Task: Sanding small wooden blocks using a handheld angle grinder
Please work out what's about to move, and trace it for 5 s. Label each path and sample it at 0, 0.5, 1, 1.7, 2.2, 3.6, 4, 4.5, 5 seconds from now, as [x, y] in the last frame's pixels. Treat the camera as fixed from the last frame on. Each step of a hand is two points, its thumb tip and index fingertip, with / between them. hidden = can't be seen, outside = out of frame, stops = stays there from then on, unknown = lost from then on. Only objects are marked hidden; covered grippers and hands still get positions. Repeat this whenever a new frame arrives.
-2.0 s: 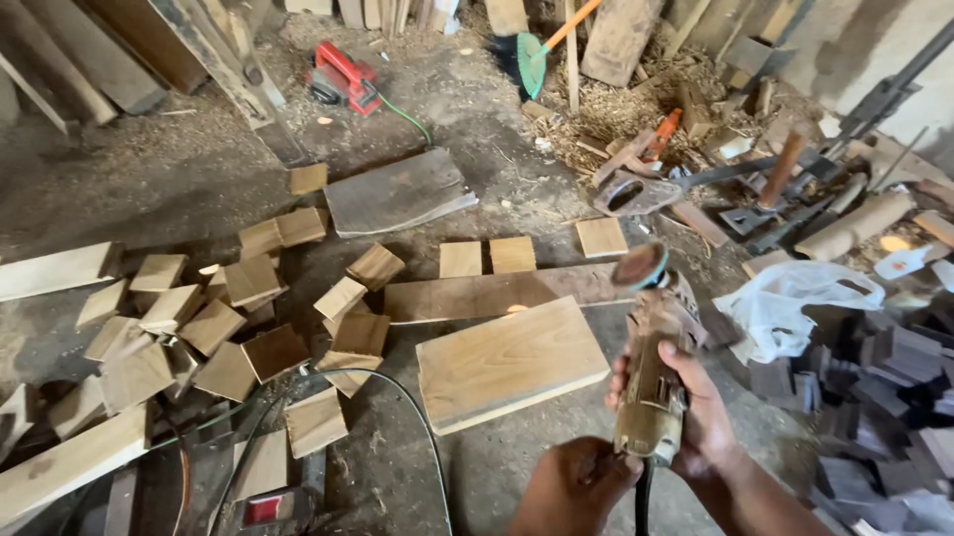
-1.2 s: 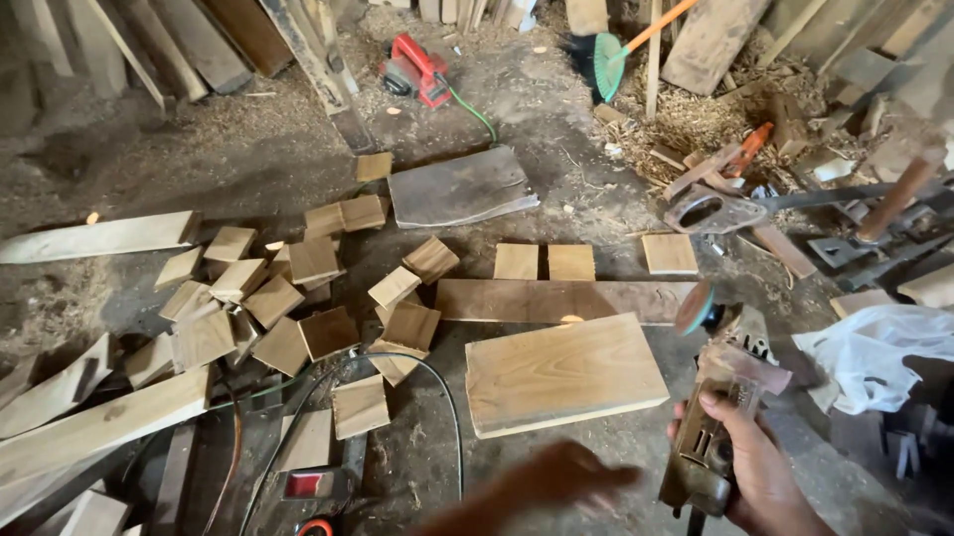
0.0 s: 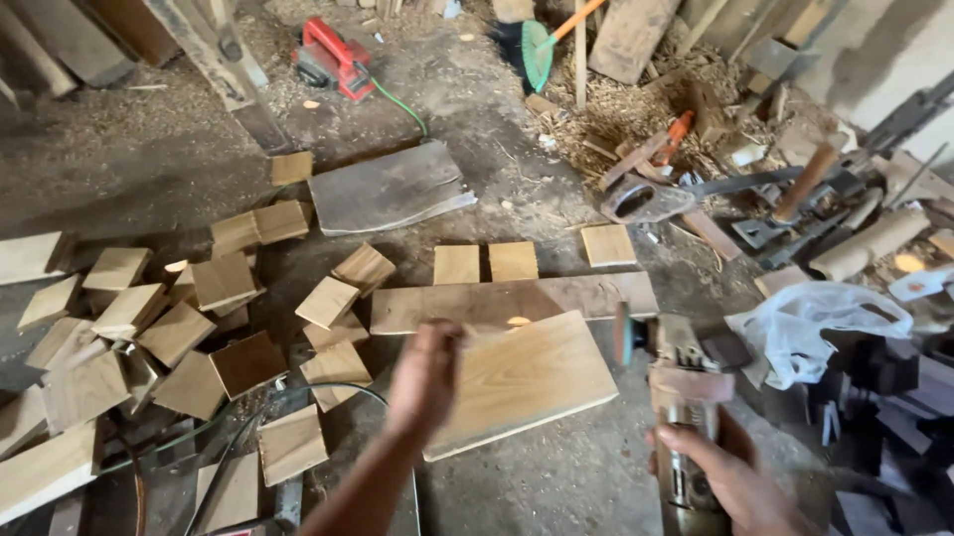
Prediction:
angle grinder with sanding disc: [686, 417] [673, 389] [623, 393] [635, 369] [609, 387] [618, 372] [619, 374] [622, 368] [630, 356]
small square wooden block: [459, 341] [561, 369] [544, 379] [549, 371] [542, 384] [545, 374] [546, 374] [547, 371] [553, 365]
left hand: [456, 344]/[455, 327] [550, 389]/[553, 363] [552, 386]/[544, 367] [550, 385]/[547, 363] [545, 392]/[540, 365] [547, 385]/[546, 367] stops
right hand: [668, 436]/[664, 410] [646, 427]/[693, 338] [625, 440]/[623, 335] [634, 415]/[632, 309] [618, 433]/[604, 326] [618, 411]/[614, 310] [619, 413]/[616, 311] [623, 410]/[618, 306] [632, 391]/[629, 295]

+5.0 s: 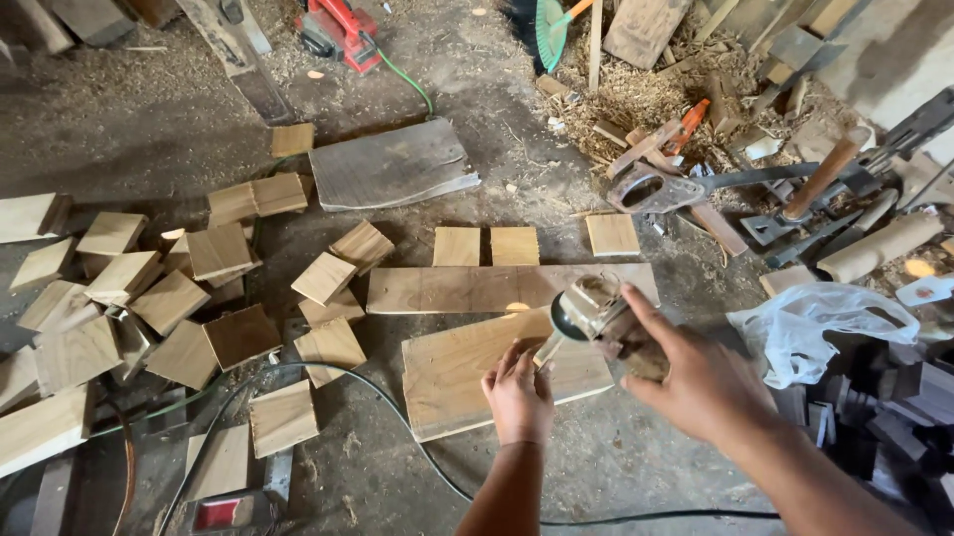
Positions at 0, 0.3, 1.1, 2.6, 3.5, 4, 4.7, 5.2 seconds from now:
angle grinder with sanding disc: [629, 342] [620, 351] [730, 357] [613, 365] [632, 351] [623, 359] [611, 368] [644, 341]
left hand: [542, 369]/[545, 345] [542, 365]/[545, 345] [572, 361]/[542, 315] [553, 365]/[548, 348] [557, 363]/[550, 341] [551, 367]/[549, 345] [549, 369]/[548, 351] [556, 365]/[550, 344]
right hand: [628, 378]/[632, 279] [619, 392]/[615, 287] [700, 390]/[752, 300] [612, 417]/[615, 309] [627, 395]/[633, 289] [617, 398]/[624, 299] [611, 414]/[611, 303] [635, 384]/[646, 282]

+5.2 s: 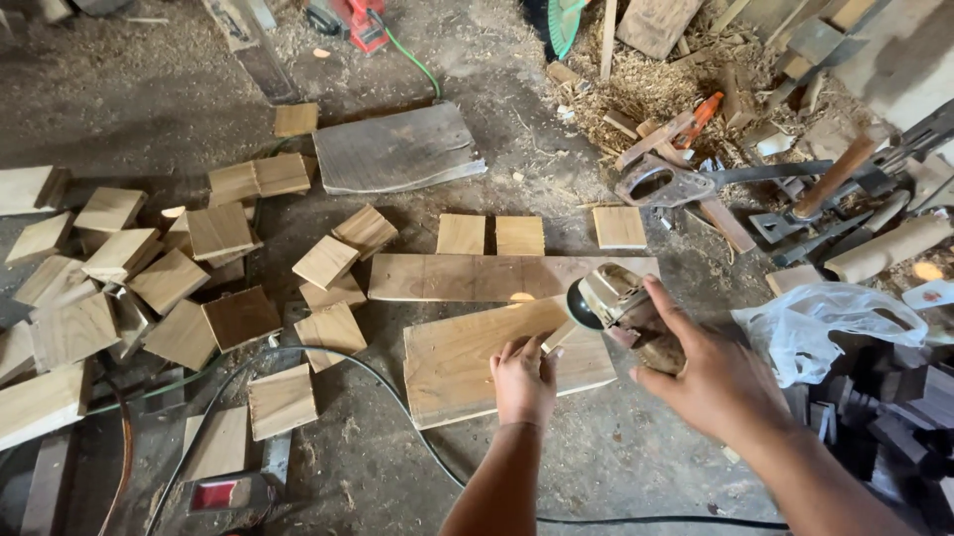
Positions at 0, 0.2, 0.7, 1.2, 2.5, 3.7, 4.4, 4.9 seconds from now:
angle grinder with sanding disc: [647, 331] [673, 317] [615, 357] [645, 337] [712, 367] [615, 362] [613, 366] [604, 371]
small square wooden block: [558, 337] [565, 333] [545, 349] [558, 335] [566, 332] [544, 354] [541, 356] [536, 358]
left hand: [556, 353]/[551, 331] [555, 353]/[553, 332] [548, 354]/[548, 342] [557, 350]/[551, 329] [569, 348]/[565, 318] [547, 363]/[537, 353] [548, 361]/[535, 347] [541, 366]/[536, 358]
right hand: [636, 374]/[651, 272] [657, 355]/[684, 255] [618, 405]/[617, 293] [644, 377]/[649, 276] [679, 404]/[728, 303] [612, 410]/[620, 304] [608, 404]/[614, 303] [607, 418]/[607, 310]

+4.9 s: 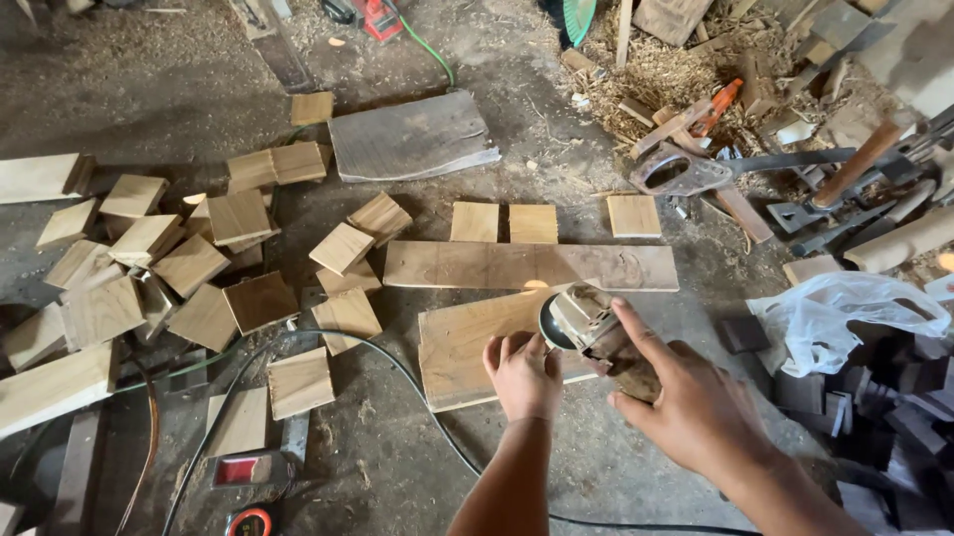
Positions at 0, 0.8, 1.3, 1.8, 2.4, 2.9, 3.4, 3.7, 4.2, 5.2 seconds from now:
angle grinder with sanding disc: [619, 357] [614, 359] [654, 325] [617, 355] [654, 320] [612, 355] [667, 314] [638, 341] stops
small square wooden block: [549, 347] [546, 350] [566, 332] [548, 345] [563, 331] [544, 346] [568, 325] [555, 339] stops
right hand: [621, 404]/[622, 297] [616, 404]/[616, 300] [646, 368]/[665, 268] [618, 402]/[617, 295] [643, 358]/[663, 264] [610, 401]/[609, 300] [658, 353]/[671, 257] [631, 379]/[641, 279] [631, 374]/[638, 279] [630, 372]/[632, 284]

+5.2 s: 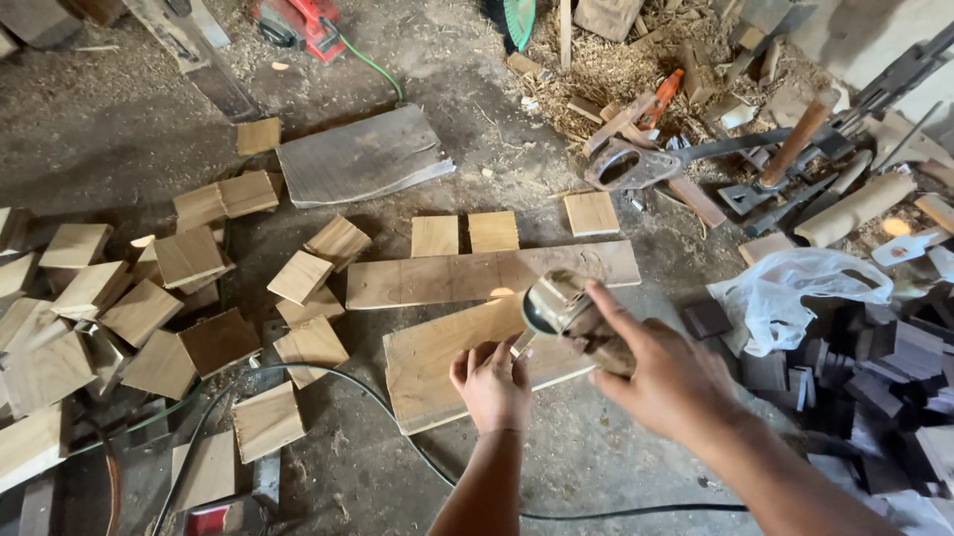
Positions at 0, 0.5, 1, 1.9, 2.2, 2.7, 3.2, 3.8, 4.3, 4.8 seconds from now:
angle grinder with sanding disc: [598, 338] [594, 349] [612, 325] [604, 330] [667, 315] [729, 340] [617, 342] [593, 335] [628, 312] [578, 344]
small square wooden block: [523, 341] [522, 345] [529, 336] [526, 338] [534, 326] [557, 300] [521, 325] [521, 331] [537, 320] [513, 338]
left hand: [524, 360]/[516, 340] [519, 358]/[517, 342] [520, 359]/[516, 341] [530, 357]/[516, 343] [533, 351]/[515, 347] [551, 319]/[538, 298] [537, 338]/[518, 324] [524, 346]/[520, 323] [529, 343]/[524, 322] [523, 349]/[520, 326]
right hand: [592, 371]/[586, 284] [591, 384]/[590, 287] [606, 356]/[612, 266] [605, 364]/[599, 271] [645, 358]/[664, 259] [684, 375]/[721, 277] [594, 392]/[605, 295] [592, 373]/[590, 278] [616, 346]/[638, 247] [577, 381]/[571, 283]

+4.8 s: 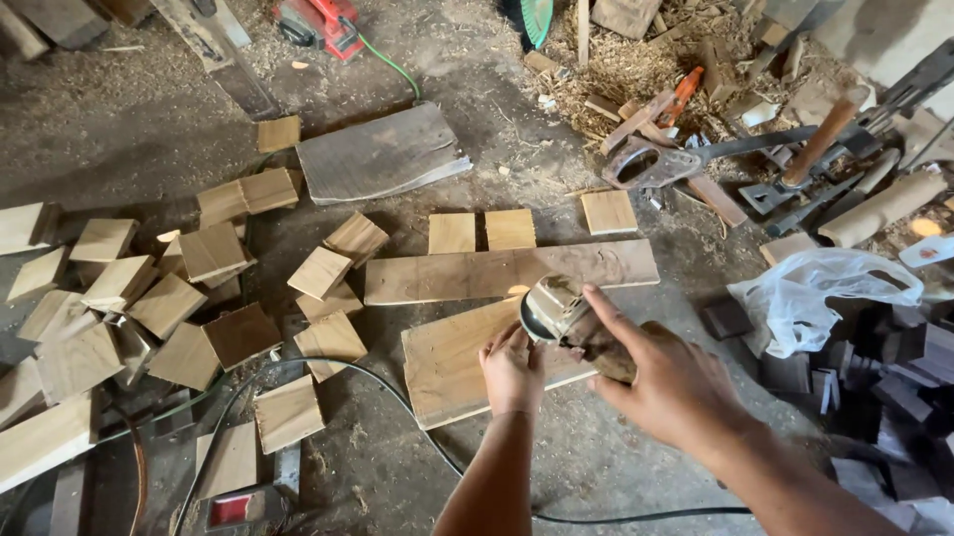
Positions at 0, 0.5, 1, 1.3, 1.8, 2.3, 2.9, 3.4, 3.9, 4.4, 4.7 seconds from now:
angle grinder with sanding disc: [596, 342] [673, 307] [767, 334] [762, 336] [737, 344] [712, 344] [708, 356] [673, 391] [654, 408] [698, 360] [691, 355]
small square wooden block: [529, 337] [552, 315] [516, 316] [534, 317] [541, 328] [500, 342] [539, 351] [555, 344] [564, 344] [565, 350] [558, 344]
left hand: [539, 347]/[536, 324] [545, 344]/[537, 321] [518, 331]/[536, 290] [531, 325]/[550, 283] [549, 335]/[548, 281] [539, 350]/[465, 310] [563, 390]/[522, 324] [543, 353]/[533, 317] [543, 351]/[538, 320] [537, 347]/[549, 324] [583, 352]/[521, 321]
right hand: [595, 380]/[589, 280] [654, 347]/[679, 248] [735, 375]/[800, 274] [728, 377]/[793, 266] [704, 385]/[760, 279] [686, 383]/[736, 289] [678, 392]/[725, 299] [663, 429]/[678, 336] [650, 446]/[651, 359] [687, 397]/[711, 306] [679, 396]/[703, 304]

